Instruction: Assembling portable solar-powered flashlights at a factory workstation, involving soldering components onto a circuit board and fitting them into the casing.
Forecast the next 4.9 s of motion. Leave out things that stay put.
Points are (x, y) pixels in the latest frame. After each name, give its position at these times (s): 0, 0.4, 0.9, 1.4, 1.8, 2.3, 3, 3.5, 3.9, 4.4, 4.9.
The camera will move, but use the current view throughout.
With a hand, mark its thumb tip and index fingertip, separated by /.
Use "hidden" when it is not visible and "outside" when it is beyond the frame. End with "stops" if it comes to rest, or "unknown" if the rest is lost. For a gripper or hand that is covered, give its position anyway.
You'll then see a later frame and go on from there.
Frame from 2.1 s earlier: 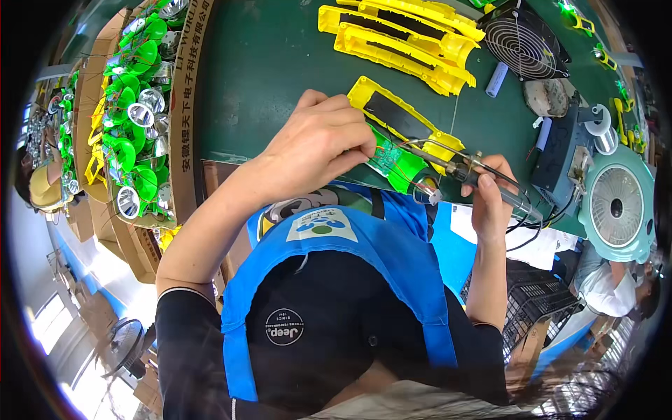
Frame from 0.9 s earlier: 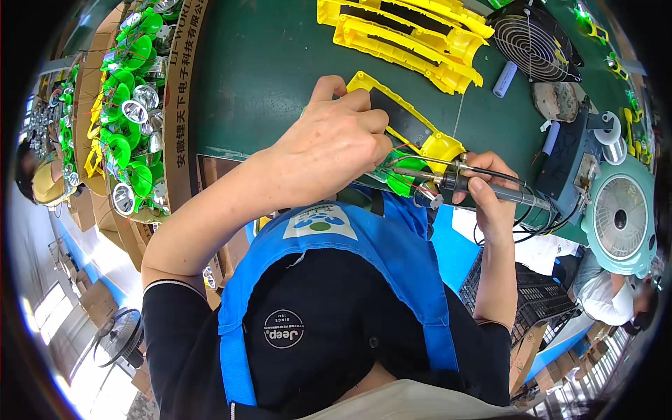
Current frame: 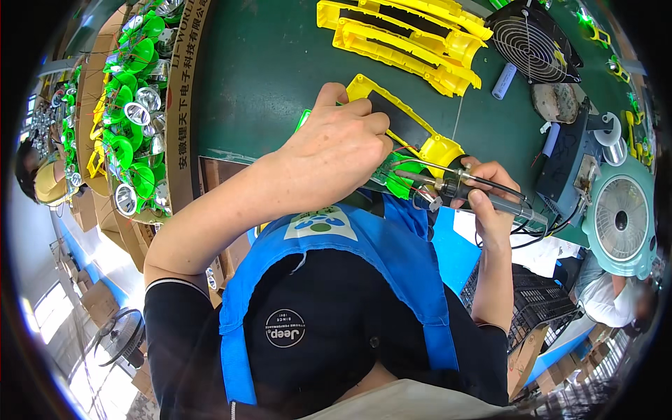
soldering iron: (472, 195) (488, 193) (478, 95) (503, 164) (493, 156) (525, 167) (543, 85) hidden hidden hidden hidden
green flashlight body: (388, 172) (388, 169) (369, 167) (321, 74) outside outside outside stops
yellow solar panel cover: (403, 122) (403, 122) (390, 144) (291, 55) outside outside outside stops
yellow solar panel cover: (404, 56) (404, 56) (401, 60) (441, 134) (437, 134) (444, 130) stops
empty cardboard tray: hidden hidden hidden hidden hidden hidden (119, 285) (119, 285) (134, 236) (135, 219) (120, 234)
left hand: (368, 158)/(362, 159) (369, 158)/(367, 159) (349, 139)/(351, 119) (267, 100)/(242, 62) outside outside (463, 178)/(469, 132) (54, 226)/(52, 224) (160, 255)/(150, 254) (160, 246)/(160, 243) (116, 254)/(109, 259)
right hand: (469, 191)/(469, 175) (496, 194)/(491, 172) (466, 85)/(481, 76) (490, 153)/(511, 157) (472, 164)/(495, 162) (525, 159)/(532, 164) (562, 85)/(553, 97) unknown

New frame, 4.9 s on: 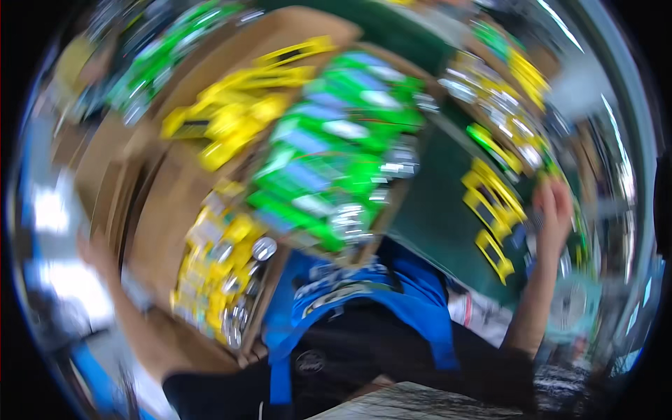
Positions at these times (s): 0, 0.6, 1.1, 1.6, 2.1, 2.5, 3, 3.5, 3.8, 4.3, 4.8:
yellow solar panel cover: (494, 255) (494, 255) (494, 255) (494, 255) (494, 255) (494, 255) (494, 255) (494, 255) (494, 255) (492, 256) (479, 236)
cardboard tray of yellow flashlight bodies: (497, 110) (480, 113) (481, 121) (500, 112) (396, 36) (120, 211) (142, 234) (162, 224) (154, 241) stops
left hand: (93, 228)/(80, 226) (444, 41)/(434, 39) (450, 75)/(444, 78) (454, 60)/(452, 57) (254, 20)/(245, 22) (95, 330)/(106, 332) (130, 308)/(136, 310) (151, 287)/(150, 284) (117, 287)/(110, 284) (478, 275)/(500, 261) (476, 247)/(497, 235)
right hand: (545, 186)/(543, 180) (535, 162)/(533, 166) (534, 168)/(530, 169) (558, 158)/(556, 162) (535, 70)/(527, 61) (209, 72)/(218, 71) (173, 155)/(176, 151) (198, 169)/(200, 163) (140, 216)/(136, 207) (519, 281)/(519, 268) (529, 280)/(524, 266)

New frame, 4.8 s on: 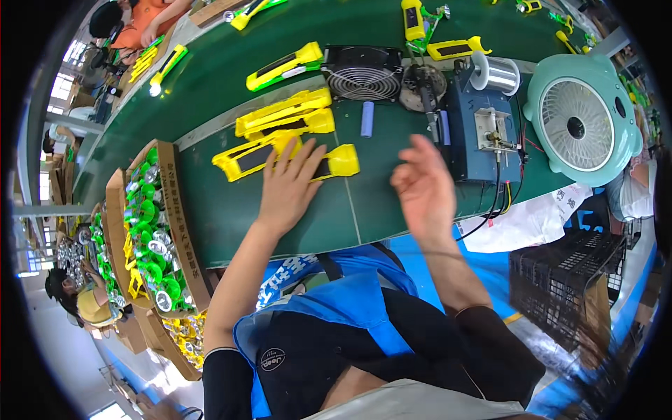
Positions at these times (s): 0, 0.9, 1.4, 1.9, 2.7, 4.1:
soldering iron: (429, 110) (363, 152) (313, 129) (390, 199) (374, 226) (365, 227)
yellow solar panel cover: (320, 166) (274, 185) stops
green flashlight body: hidden hidden (140, 206) (281, 215) (298, 205) (300, 205)
left hand: (320, 185)/(325, 150) (136, 263)/(133, 254) (132, 219)/(125, 202) (269, 231)/(261, 205) (291, 205)/(289, 197) (294, 214)/(288, 209)
right hand: (432, 155)/(418, 136) (389, 169)/(369, 149) (347, 139)/(324, 131) (417, 195)/(415, 191) (378, 219)/(384, 216) (365, 226)/(378, 220)

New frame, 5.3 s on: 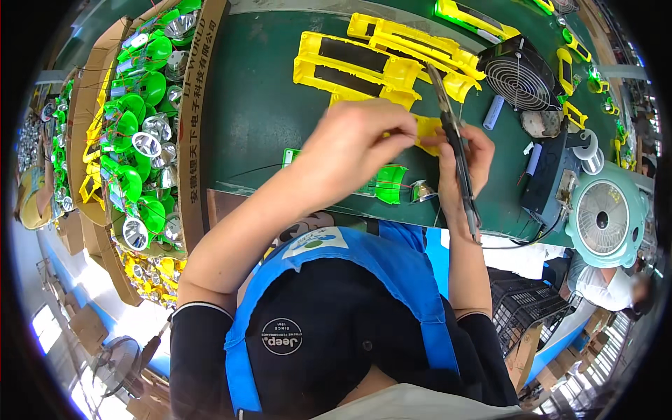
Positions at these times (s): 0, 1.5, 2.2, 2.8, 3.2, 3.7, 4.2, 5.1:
soldering iron: (453, 136) (467, 165) (478, 177) (472, 175) (471, 172) (466, 149) (459, 166) (477, 177)
yellow solar panel cover: (404, 126) (399, 154) (399, 154) (399, 154) (399, 154) (397, 149) (382, 152) (385, 152)
left hand: (400, 141)/(404, 132) (369, 140)/(367, 137) (366, 138)/(364, 136) (365, 138)/(364, 138) (373, 141)/(377, 136) (400, 174)/(406, 167) (387, 154)/(378, 155) (383, 161)/(382, 158)
right hand: (442, 149)/(464, 134) (448, 159)/(449, 156) (479, 169)/(472, 162) (479, 176)/(476, 165) (482, 176)/(477, 164) (477, 154)/(472, 138) (472, 173)/(464, 154) (465, 170)/(464, 166)

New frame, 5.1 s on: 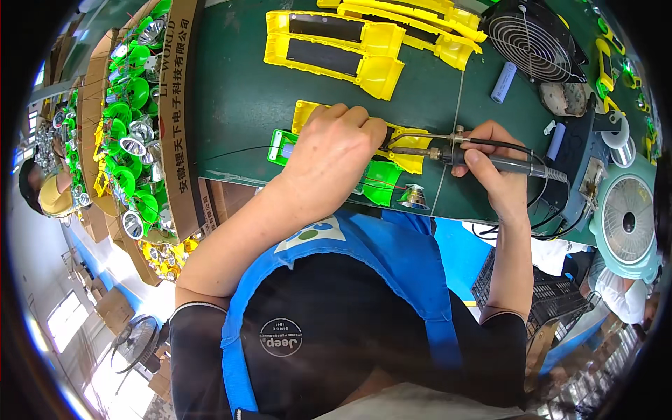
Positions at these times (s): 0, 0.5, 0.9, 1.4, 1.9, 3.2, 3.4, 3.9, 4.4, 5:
soldering iron: (481, 161) (483, 159) (490, 170) (463, 166) (475, 153) (460, 195) (465, 188) (483, 152) (451, 114) (446, 136)
yellow solar panel cover: (365, 136) (365, 136) (365, 136) (365, 136) (365, 136) (365, 136) (365, 136) (365, 136) (337, 149) outside
green flashlight body: (359, 176) (359, 176) (359, 176) (359, 176) (359, 176) (354, 178) (352, 180) (354, 176) (342, 183) outside
yellow solar panel cover: (331, 60) (331, 60) (331, 60) (331, 60) (331, 60) (331, 60) (331, 60) (331, 60) (355, 83) (343, 87)
left hand: (369, 142)/(367, 138) (370, 141)/(368, 139) (369, 142)/(368, 139) (372, 140)/(369, 137) (272, 163)/(278, 142) (340, 174)/(339, 173) (340, 176)/(339, 174) (343, 170)/(341, 162) (312, 184)/(310, 155) outside
right hand: (466, 151)/(466, 146) (464, 153)/(468, 145) (493, 186)/(500, 162) (463, 185)/(477, 157) (486, 160)/(485, 139) (447, 189)/(451, 178) (464, 184)/(461, 170) (490, 173)/(495, 138) (433, 114)/(445, 89) (420, 146)/(445, 114)

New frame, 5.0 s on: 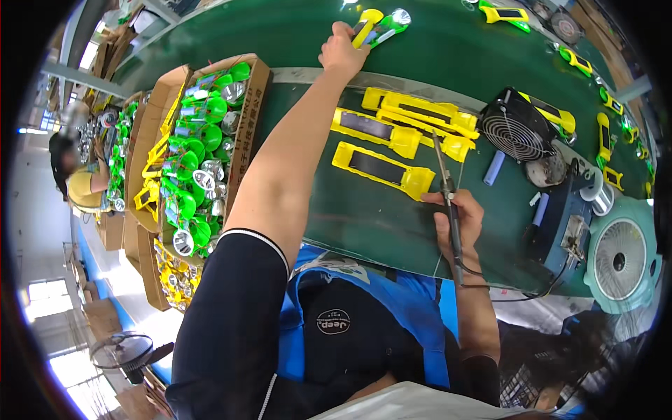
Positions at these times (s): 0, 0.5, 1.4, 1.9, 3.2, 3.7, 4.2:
soldering iron: (452, 210) (413, 162) (506, 206) (473, 264) (459, 267) (481, 250) (473, 199)
yellow solar panel cover: (364, 28) (342, 51) (342, 51) hidden hidden hidden hidden
green flashlight body: (380, 34) (368, 48) (368, 48) hidden hidden hidden hidden
yellow solar panel cover: (382, 170) (370, 154) (408, 167) stops
green flashlight body: hidden hidden (303, 187) (398, 214) stops
left hand: (371, 50)/(347, 32) (155, 177)/(151, 170) (269, 201)/(269, 186) (382, 219)/(401, 209) (386, 218)/(387, 214) stops
right hand: (432, 218)/(452, 194) (410, 174)/(417, 152) (499, 217)/(515, 196) (485, 271)/(483, 254) (454, 259)/(461, 254) (481, 255)/(492, 238) (467, 208)/(481, 192)

